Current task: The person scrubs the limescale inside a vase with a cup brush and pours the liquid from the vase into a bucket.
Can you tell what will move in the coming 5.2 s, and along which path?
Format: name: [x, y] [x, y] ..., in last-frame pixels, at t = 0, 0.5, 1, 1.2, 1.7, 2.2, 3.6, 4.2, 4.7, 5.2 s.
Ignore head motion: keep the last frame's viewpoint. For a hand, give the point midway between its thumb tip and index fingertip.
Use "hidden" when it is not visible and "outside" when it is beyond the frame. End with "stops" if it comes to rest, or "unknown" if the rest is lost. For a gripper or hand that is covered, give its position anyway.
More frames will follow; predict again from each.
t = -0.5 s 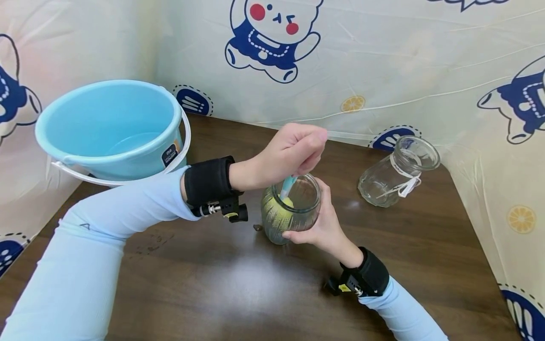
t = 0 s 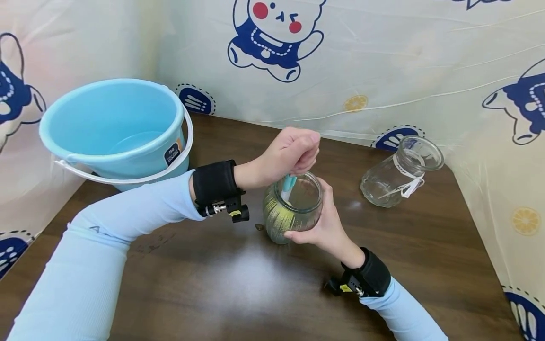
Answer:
teal cup brush with yellow sponge head: [290, 183] [290, 182] [289, 174] [288, 165] [289, 161] [288, 177] [287, 193] [290, 194] hidden hidden
left hand: [301, 150] [297, 148] [293, 130] [288, 117] [285, 113] [275, 140] [286, 160] [293, 160] unknown

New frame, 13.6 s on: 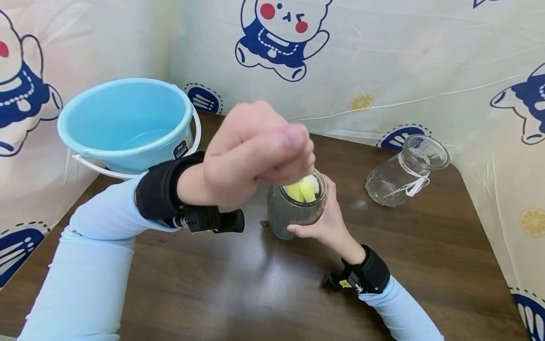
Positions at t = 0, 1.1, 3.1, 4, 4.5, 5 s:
teal cup brush with yellow sponge head: [298, 188] [292, 206] [278, 140] [299, 186] hidden hidden
left hand: [265, 156] [295, 188] [248, 74] [300, 147] unknown

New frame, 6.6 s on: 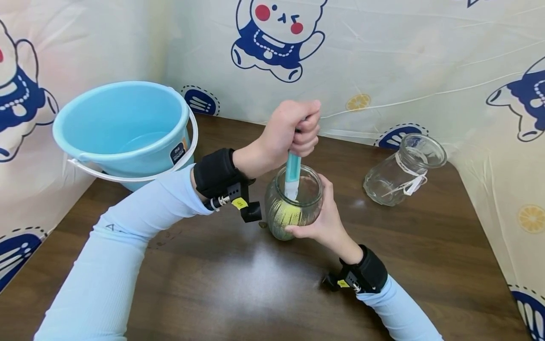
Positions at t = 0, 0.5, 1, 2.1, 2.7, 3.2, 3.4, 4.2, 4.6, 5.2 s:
teal cup brush with yellow sponge head: hidden hidden hidden [298, 189] [297, 192] [292, 200] [290, 202] [296, 202] [292, 204] [294, 197]

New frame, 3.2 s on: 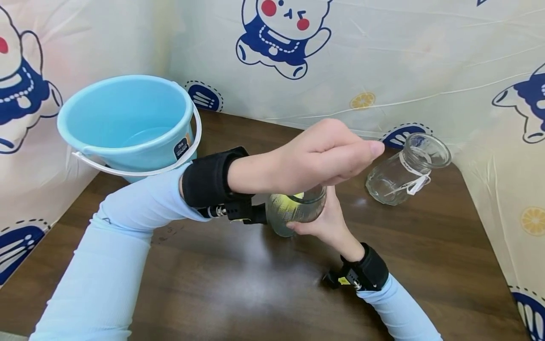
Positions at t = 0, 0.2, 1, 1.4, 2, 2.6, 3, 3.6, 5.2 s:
teal cup brush with yellow sponge head: [297, 196] [296, 199] [301, 199] [296, 201] [299, 194] [287, 156] [283, 144] [293, 168] hidden
left hand: [345, 164] [352, 161] [338, 167] [321, 171] [312, 167] [265, 108] [255, 80] [283, 116] unknown

